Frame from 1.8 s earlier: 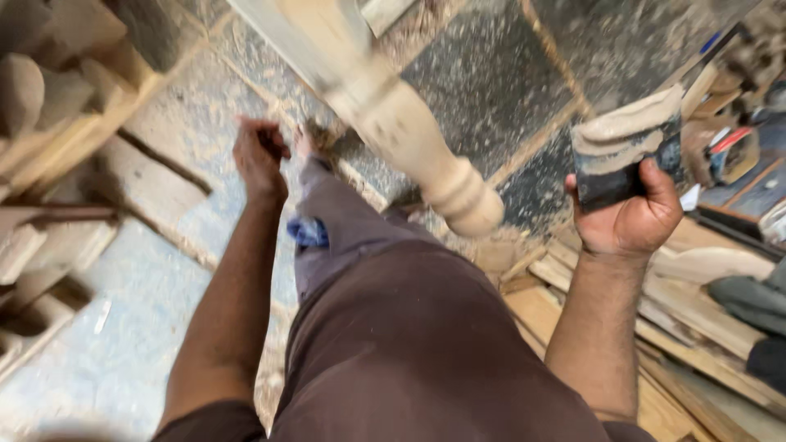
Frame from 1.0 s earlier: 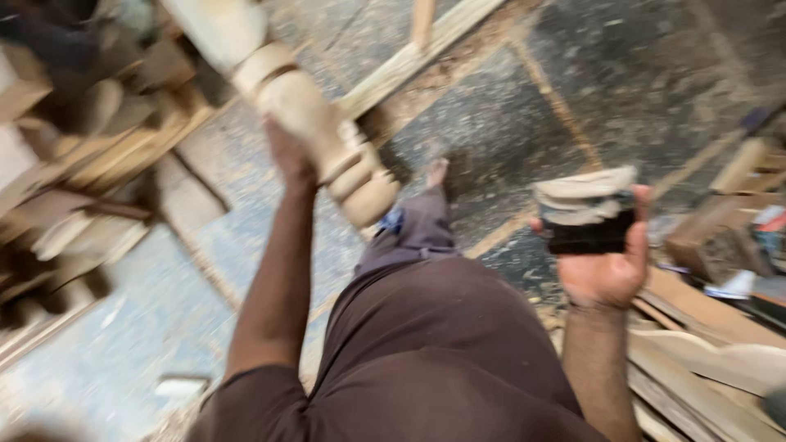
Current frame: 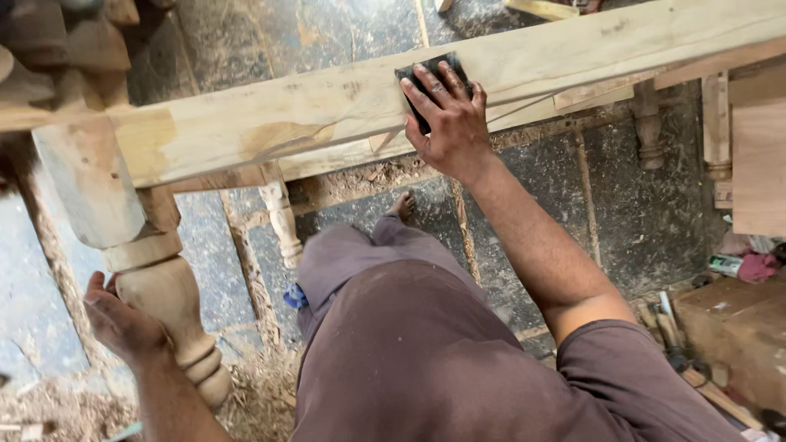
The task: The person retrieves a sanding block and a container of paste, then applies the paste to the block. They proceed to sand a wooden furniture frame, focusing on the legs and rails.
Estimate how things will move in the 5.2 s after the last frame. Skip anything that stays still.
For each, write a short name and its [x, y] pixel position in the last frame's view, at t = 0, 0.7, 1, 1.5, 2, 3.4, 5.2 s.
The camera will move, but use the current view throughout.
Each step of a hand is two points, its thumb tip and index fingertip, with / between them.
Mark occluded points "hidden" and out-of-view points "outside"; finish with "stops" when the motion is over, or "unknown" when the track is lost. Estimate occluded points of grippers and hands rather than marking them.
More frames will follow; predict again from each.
black putty scraper with beige paste: [434, 88] [426, 98] [471, 111] [485, 103] [466, 90] [669, 67] [648, 72]
left hand: [85, 298]/[98, 272] [123, 303]/[130, 286] [127, 299]/[136, 289] [126, 298]/[138, 288] [135, 299]/[144, 288] unknown
right hand: [410, 118]/[407, 85] [418, 113]/[431, 94] [455, 140]/[459, 101] [482, 112]/[476, 90] [461, 102]/[464, 91] [655, 86]/[653, 57] [655, 71]/[647, 59]

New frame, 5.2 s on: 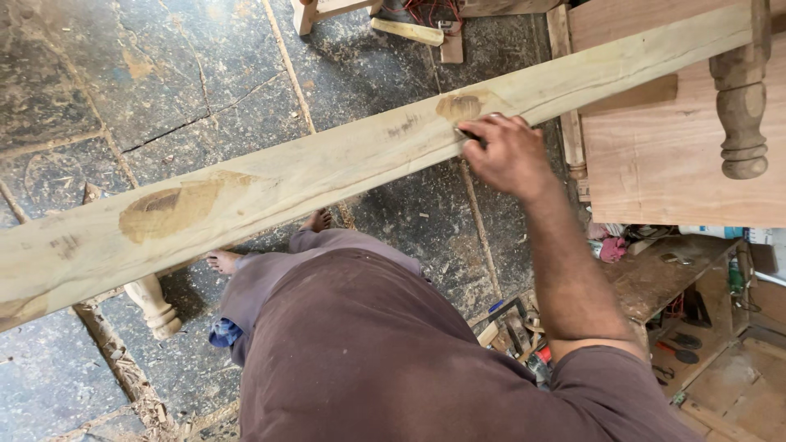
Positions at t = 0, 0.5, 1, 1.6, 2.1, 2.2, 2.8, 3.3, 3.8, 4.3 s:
black putty scraper with beige paste: [470, 135] [492, 129] [548, 171] [642, 70] [621, 54] [610, 54] [606, 69] [588, 80] [589, 68] [647, 80]
right hand: [473, 137]/[470, 121] [503, 136]/[481, 124] [610, 168]/[583, 137] [631, 88]/[628, 68] [614, 61]/[608, 50] [608, 54]/[604, 44] [599, 86]/[603, 56] [587, 90]/[588, 67] [597, 64]/[587, 85] [654, 83]/[651, 63]

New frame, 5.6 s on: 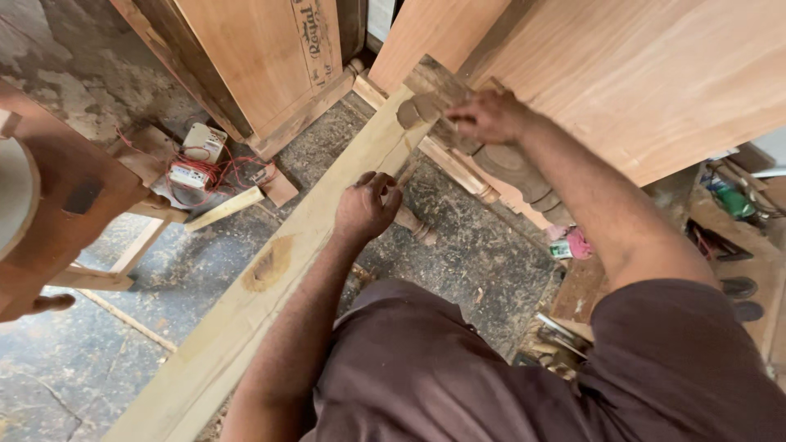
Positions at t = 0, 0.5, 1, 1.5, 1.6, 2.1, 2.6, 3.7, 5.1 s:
black putty scraper with beige paste: [457, 120] [429, 85] [411, 81] [419, 70] [413, 66] [394, 45] [396, 70] [400, 52] [435, 79]
left hand: [396, 191]/[390, 185] [386, 194]/[376, 187] [366, 172]/[355, 177] [359, 169]/[348, 176] [358, 168]/[347, 176] [350, 170]/[343, 177] [347, 167]/[340, 175] stops
right hand: [451, 127]/[441, 108] [443, 112]/[425, 98] [449, 88]/[426, 95] [440, 73]/[423, 75] [437, 74]/[421, 69] [413, 29]/[399, 30] [412, 51]/[399, 66] [426, 48]/[409, 68] [456, 54]/[432, 73]

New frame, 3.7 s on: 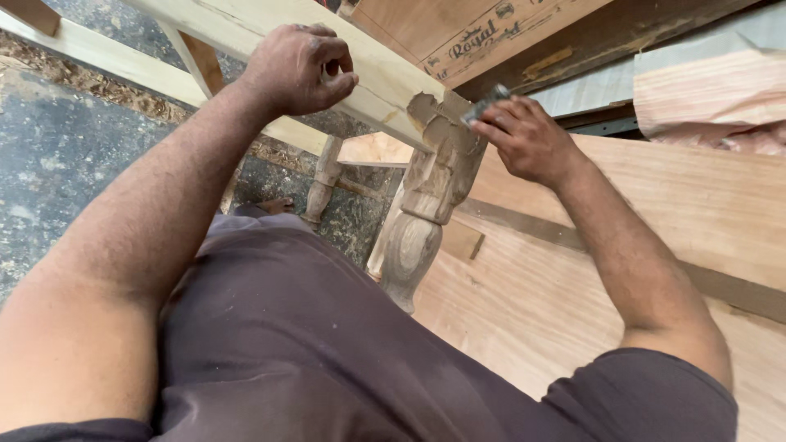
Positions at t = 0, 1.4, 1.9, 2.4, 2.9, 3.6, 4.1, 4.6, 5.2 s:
black putty scraper with beige paste: [486, 107] [470, 157] [502, 105] [455, 167] [491, 148] [459, 158] [484, 158] [491, 193] [462, 201]
left hand: [349, 72]/[338, 70] [348, 74]/[338, 72] [349, 76]/[337, 74] [346, 98]/[338, 90] [363, 115]/[353, 115] [356, 116]/[359, 99] [354, 106]/[355, 95] [342, 95]/[344, 82] [345, 100]/[346, 91]
right hand: [498, 134]/[473, 122] [501, 169]/[475, 153] [518, 93]/[498, 93] [441, 181]/[441, 152] [486, 139]/[490, 130] [455, 176]/[458, 141] [481, 165]/[482, 155] [489, 206]/[490, 185] [462, 223]/[460, 193]

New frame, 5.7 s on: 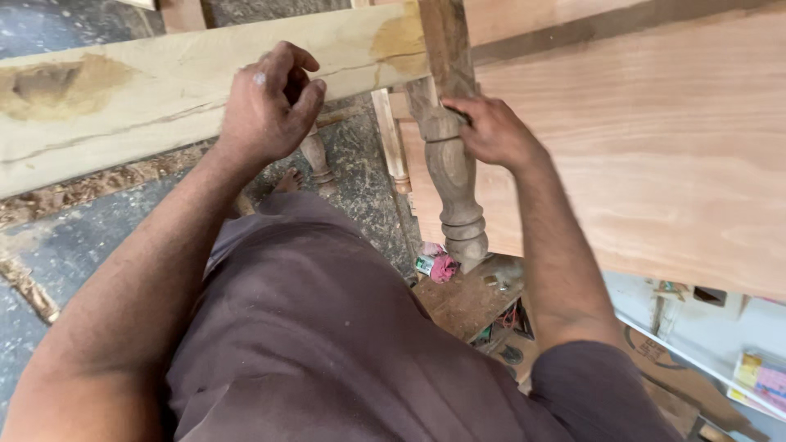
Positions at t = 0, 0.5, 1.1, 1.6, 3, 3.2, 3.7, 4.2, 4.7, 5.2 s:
black putty scraper with beige paste: [456, 110] [465, 96] [567, 280] [430, 252] [310, 300] [332, 310] [353, 278] [325, 41] [366, 62] [352, 90]
left hand: [313, 80]/[307, 71] [311, 85]/[304, 75] [283, 76]/[273, 93] [246, 144]/[248, 144] outside outside outside outside outside outside
right hand: [469, 120]/[446, 95] [473, 113]/[458, 91] [576, 287]/[585, 268] [440, 265]/[445, 223] [329, 306]/[323, 279] [347, 310]/[338, 286] [359, 297]/[360, 255] [322, 68]/[296, 17] [372, 98]/[370, 44] [351, 121]/[336, 69]

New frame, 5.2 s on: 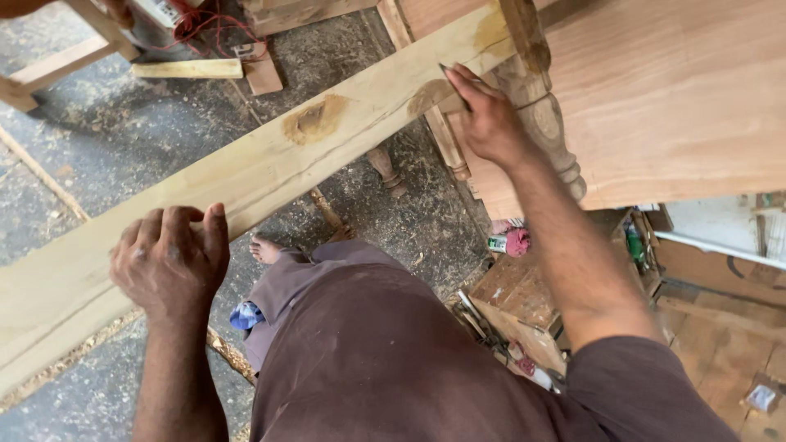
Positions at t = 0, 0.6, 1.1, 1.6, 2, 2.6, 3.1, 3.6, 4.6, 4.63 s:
black putty scraper with beige paste: [453, 83] [411, 111] [406, 143] [374, 142] [402, 147] [301, 158] [283, 153] [323, 174] [365, 115] [362, 112]
left hand: [209, 210]/[192, 233] [213, 207]/[197, 232] [221, 200]/[205, 222] [221, 161]/[211, 174] [220, 164]/[210, 175] [154, 166]/[166, 153] [164, 158]/[180, 150] [164, 155]/[182, 155] [168, 185]/[130, 158] [173, 185]/[135, 158]
right hand: [455, 109]/[438, 71] [432, 133]/[407, 102] [414, 158]/[384, 139] [395, 154]/[361, 136] [420, 155]/[379, 137] [324, 172]/[297, 140] [317, 166]/[273, 140] [348, 178]/[303, 157] [345, 128]/[386, 102] [339, 126]/[383, 100]

